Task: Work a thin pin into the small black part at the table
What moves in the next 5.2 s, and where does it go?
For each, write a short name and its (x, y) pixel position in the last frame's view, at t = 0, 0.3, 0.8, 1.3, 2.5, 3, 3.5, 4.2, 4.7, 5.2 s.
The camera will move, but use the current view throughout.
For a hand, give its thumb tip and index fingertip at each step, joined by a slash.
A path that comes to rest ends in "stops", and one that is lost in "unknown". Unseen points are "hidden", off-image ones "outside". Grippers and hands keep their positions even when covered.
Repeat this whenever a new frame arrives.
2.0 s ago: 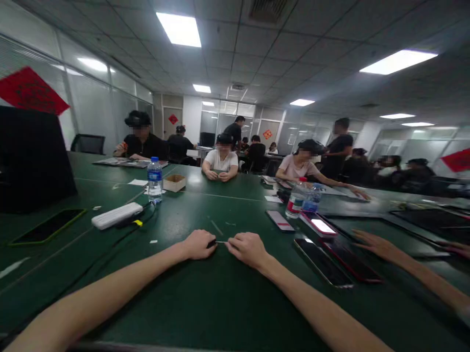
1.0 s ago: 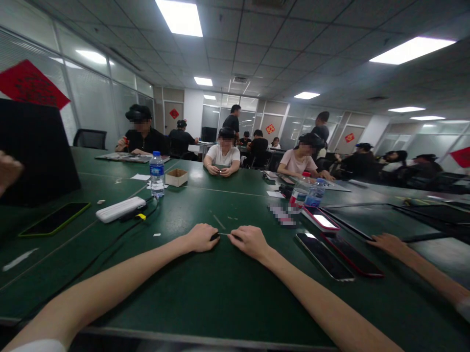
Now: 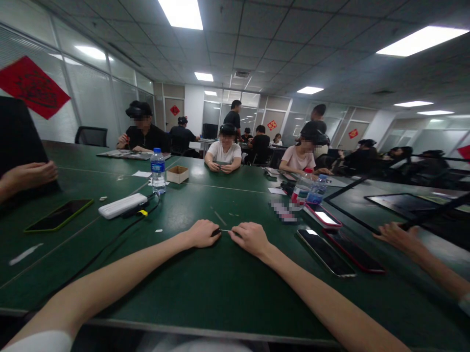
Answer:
thin metal pin tool: (226, 231) (226, 231) (211, 258) (227, 232) (208, 252) (227, 232) (226, 231) (219, 240) (227, 230) (226, 231)
right hand: (231, 232)/(233, 232) (232, 234)/(232, 233) (222, 255)/(223, 252) (231, 233)/(232, 233) (218, 254)/(219, 251) (233, 233)/(234, 232) (233, 233)/(234, 233) (226, 242)/(226, 241) (234, 232)/(234, 231) (232, 235)/(233, 235)

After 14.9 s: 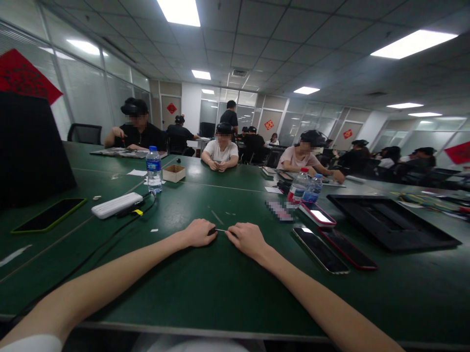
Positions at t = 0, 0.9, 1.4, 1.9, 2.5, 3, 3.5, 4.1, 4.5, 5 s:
thin metal pin tool: (222, 231) (216, 243) (223, 233) stops
right hand: (227, 232)/(230, 233) (222, 243)/(221, 243) (227, 235)/(229, 235) stops

